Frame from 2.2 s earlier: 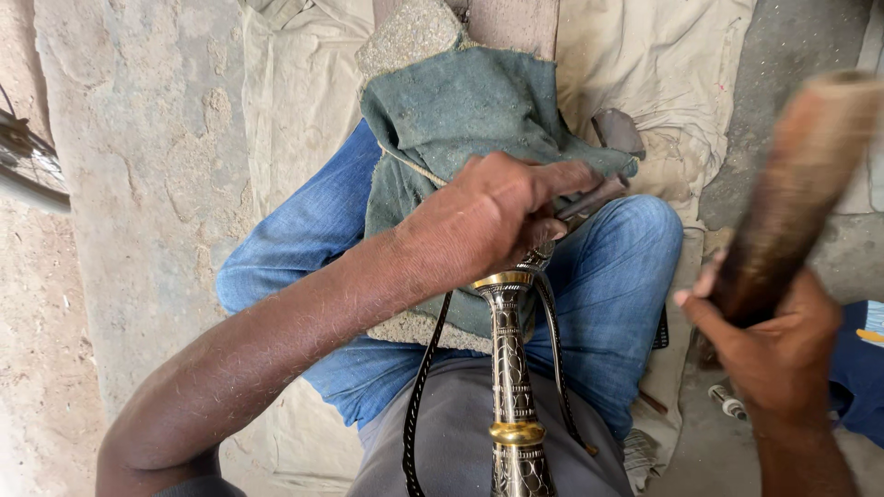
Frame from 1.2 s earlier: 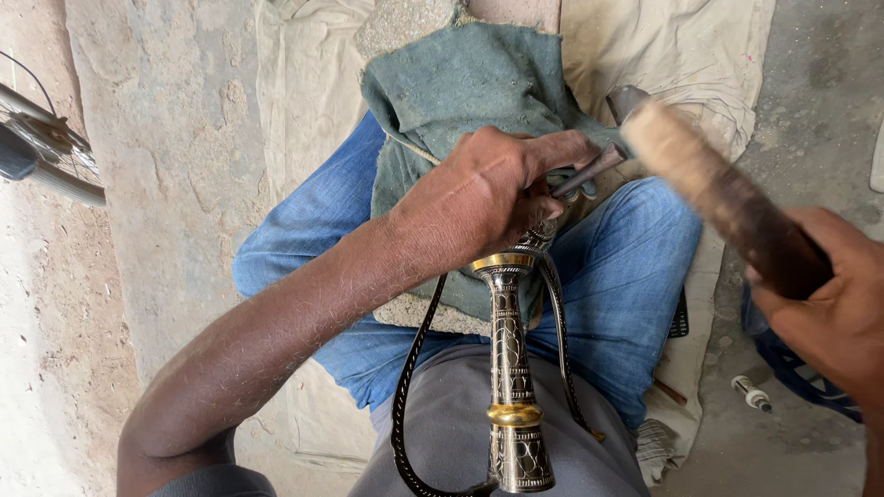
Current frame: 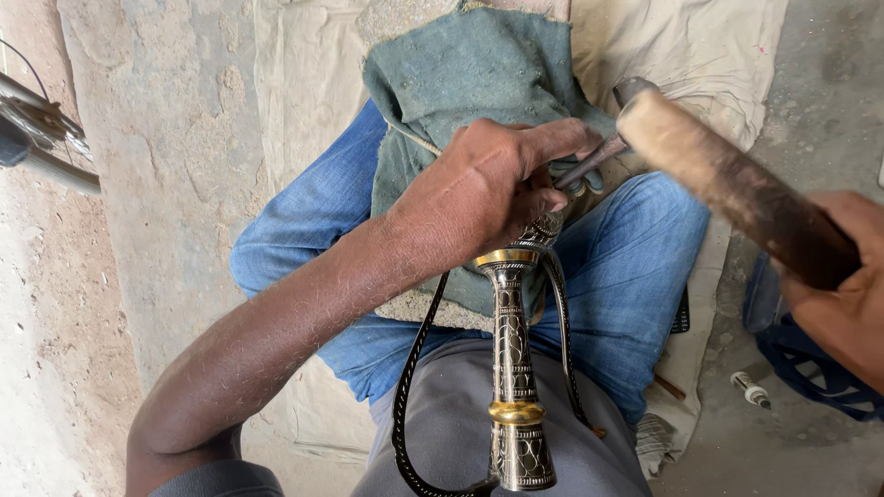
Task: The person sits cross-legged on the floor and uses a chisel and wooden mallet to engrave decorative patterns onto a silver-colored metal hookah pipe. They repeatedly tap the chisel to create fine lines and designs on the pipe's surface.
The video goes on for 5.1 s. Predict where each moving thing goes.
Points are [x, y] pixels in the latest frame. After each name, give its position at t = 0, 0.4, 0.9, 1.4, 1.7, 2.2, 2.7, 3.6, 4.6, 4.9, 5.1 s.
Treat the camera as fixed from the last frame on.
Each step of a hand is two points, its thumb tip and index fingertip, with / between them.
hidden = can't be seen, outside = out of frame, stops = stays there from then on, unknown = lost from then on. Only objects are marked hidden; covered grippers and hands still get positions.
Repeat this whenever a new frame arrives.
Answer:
wooden mallet stick: [739, 191] [736, 187] [834, 137] [767, 183] [798, 143] [861, 160] [827, 139] [779, 178] [820, 173] [839, 190] [857, 196]
left hand: [563, 196]/[600, 135] [562, 199]/[590, 136] [558, 197]/[583, 137] [555, 195]/[579, 137] [556, 201]/[579, 140] [559, 198]/[582, 140] [563, 200]/[579, 138] [566, 207]/[587, 150] [575, 204]/[605, 151] stops
right hand: [768, 257]/[785, 215] [764, 252]/[777, 209] [767, 236]/[789, 190] [758, 239]/[769, 192] [775, 238]/[790, 189] [777, 243]/[789, 212] [779, 243]/[797, 204] [757, 266]/[776, 232] [757, 270]/[786, 233] [760, 275]/[780, 247] [769, 258]/[805, 221]

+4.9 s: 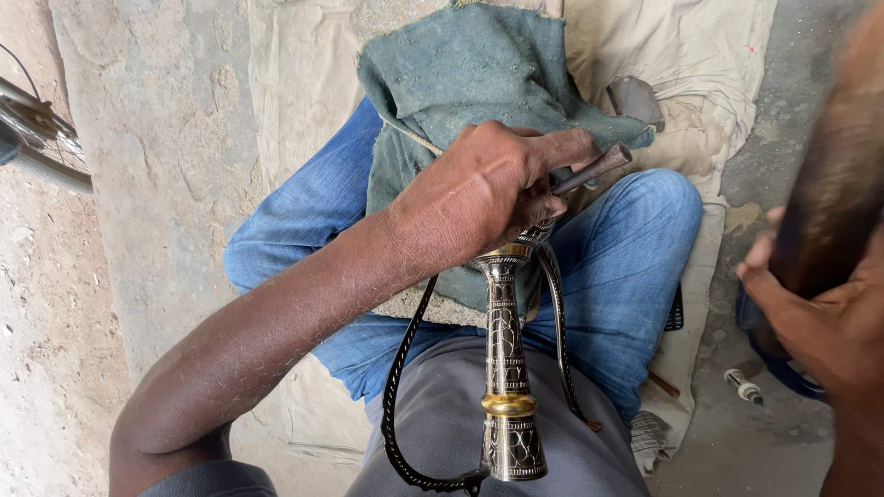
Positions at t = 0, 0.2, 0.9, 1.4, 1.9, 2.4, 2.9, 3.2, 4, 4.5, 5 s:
wooden mallet stick: [829, 186] [846, 192] [790, 174] [838, 178] [710, 254] [851, 179] [770, 190] [800, 157] [757, 175] [853, 124] [820, 143]
small metal chisel: [588, 171] [586, 170] [584, 167] [585, 175] [549, 128] [564, 139] [587, 159] [594, 161] [594, 154] stops
left hand: [567, 207]/[601, 143] [570, 201]/[598, 144] [570, 198]/[590, 150] [578, 206]/[599, 154] [541, 172]/[564, 109] [558, 175]/[579, 121] [563, 204]/[605, 136] [567, 206]/[607, 129] [570, 201]/[602, 126] [569, 201]/[600, 133] [563, 200]/[586, 144]
right hand: [752, 271]/[772, 243] [761, 254]/[795, 217] [761, 261]/[782, 221] [763, 287]/[791, 231] [640, 303]/[667, 267] [748, 253]/[781, 214] [776, 271]/[782, 224] [788, 253]/[804, 206] [774, 256]/[785, 221] [801, 247]/[816, 200] [794, 249]/[807, 210]

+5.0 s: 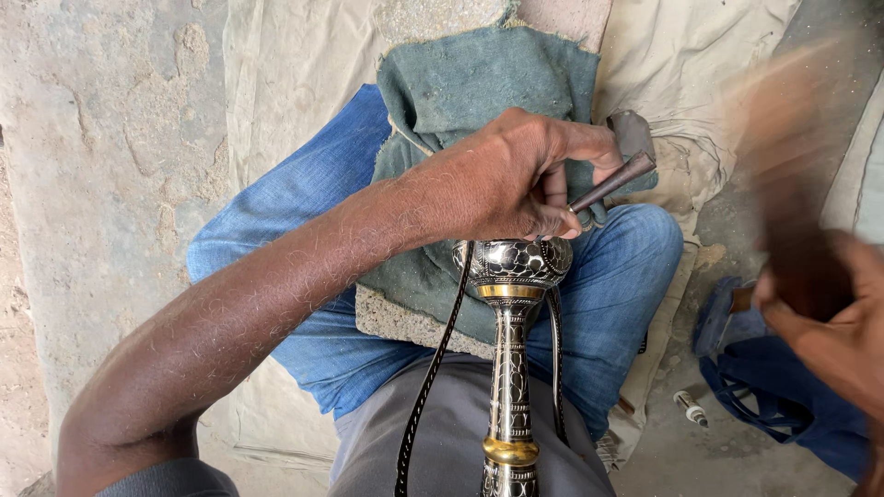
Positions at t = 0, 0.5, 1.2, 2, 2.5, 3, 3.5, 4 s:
wooden mallet stick: [794, 200] [785, 230] [682, 288] [759, 306] [720, 293] [629, 267] [719, 271] [675, 271]
small metal chisel: [605, 186] [607, 190] [605, 242] [587, 244] [587, 247] [585, 221] [580, 220] [582, 227]
left hand: [569, 230]/[598, 177] [573, 233]/[613, 167] [580, 257]/[643, 220] [564, 254]/[621, 224] [569, 258]/[612, 230] [567, 240]/[610, 197] [556, 237]/[605, 191] [557, 240]/[609, 204]
right hand: [759, 293]/[775, 260] [769, 288]/[799, 250] [619, 334]/[642, 316] [659, 342]/[692, 315] [660, 339]/[688, 328] [608, 328]/[625, 308] [687, 331]/[724, 312] [672, 332]/[707, 306]

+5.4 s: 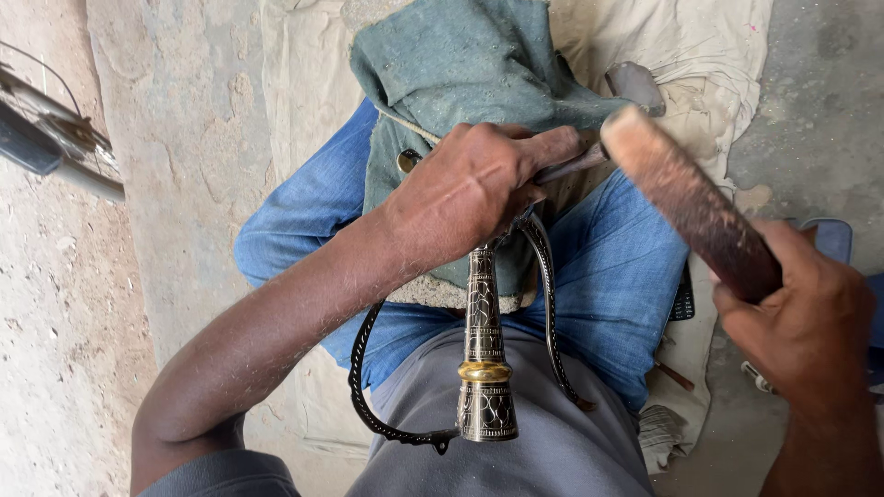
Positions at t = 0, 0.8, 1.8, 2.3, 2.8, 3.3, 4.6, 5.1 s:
wooden mallet stick: [693, 207] [811, 230] [711, 212] [701, 266] [774, 280] [795, 227] [663, 271] [647, 303]
small metal chisel: [566, 168] [560, 172] [551, 175] [554, 168] [561, 180] [563, 175] [579, 206] [459, 153]
left hand: [542, 188]/[577, 141] [541, 192]/[577, 141] [527, 189]/[556, 156] [536, 191]/[553, 160] [544, 205]/[572, 159] [542, 200]/[576, 154] [551, 223]/[604, 185] [443, 198]/[448, 165]
right hand: [710, 269]/[737, 228] [708, 262]/[744, 225] [716, 284]/[738, 254] [642, 309]/[664, 276] [670, 313]/[699, 292] [687, 295]/[715, 288] [634, 322]/[658, 320] [609, 308]/[621, 295]

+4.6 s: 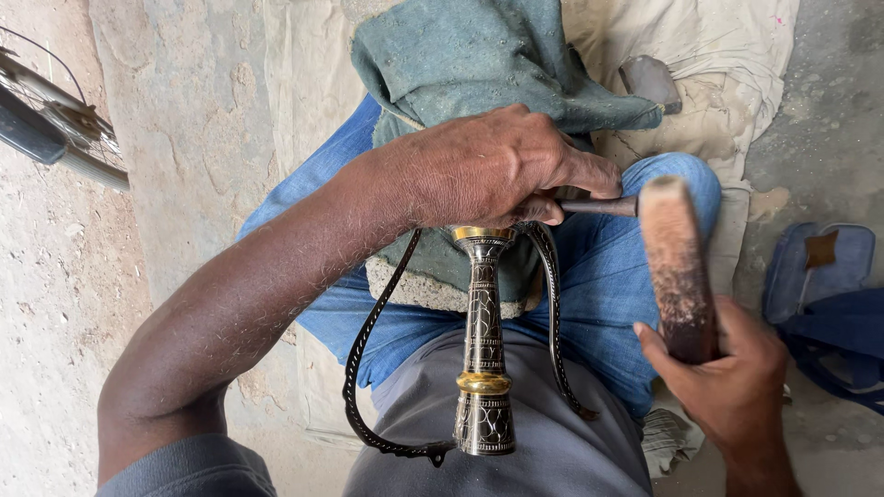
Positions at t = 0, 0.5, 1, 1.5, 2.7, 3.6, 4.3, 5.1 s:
wooden mallet stick: [677, 273] [658, 305] [690, 287] [706, 311] outside [767, 165] outside [780, 183]
small metal chisel: [591, 207] [466, 151] [347, 212] [445, 155] [584, 178] [587, 167] [582, 178] [577, 175]
left hand: [561, 224]/[618, 185] [449, 198]/[455, 164] [338, 232]/[330, 212] [456, 198]/[448, 169] [570, 200]/[593, 144] [569, 201]/[593, 145] [564, 207]/[590, 150] [561, 206]/[586, 151]
right hand: [644, 326]/[669, 324] [618, 309]/[630, 295] [652, 282]/[658, 277] [667, 292]/[673, 302] [755, 319]/[798, 282] [811, 223]/[846, 209] [796, 235]/[814, 204] [825, 246]/[850, 206]

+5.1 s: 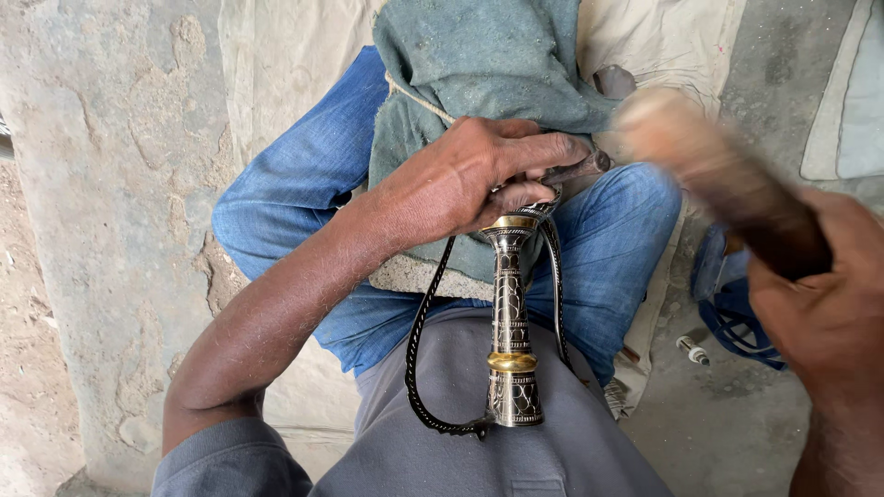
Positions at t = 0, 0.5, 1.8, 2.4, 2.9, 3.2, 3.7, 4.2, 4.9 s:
wooden mallet stick: [725, 186] [831, 153] [834, 143] [792, 136] [764, 169] [715, 160] [735, 205] [816, 180] [697, 190]
small metal chisel: [573, 170] [574, 168] [571, 161] [564, 157] [560, 159] [560, 156] [476, 113] [559, 151] [552, 159]
left hand: [557, 198]/[582, 148] [557, 198]/[580, 146] [555, 191]/[580, 136] [552, 190]/[570, 136] [549, 188]/[569, 135] [550, 187]/[567, 134] [503, 162]/[502, 114] [545, 185]/[565, 131] [543, 184]/[563, 136]
right hand: [755, 240]/[778, 208] [767, 251]/[794, 225] [769, 235]/[781, 226] [774, 231]/[797, 196] [771, 233]/[802, 189] [754, 223]/[790, 190] [677, 253]/[714, 204] [708, 258]/[749, 248] [746, 254]/[777, 209]

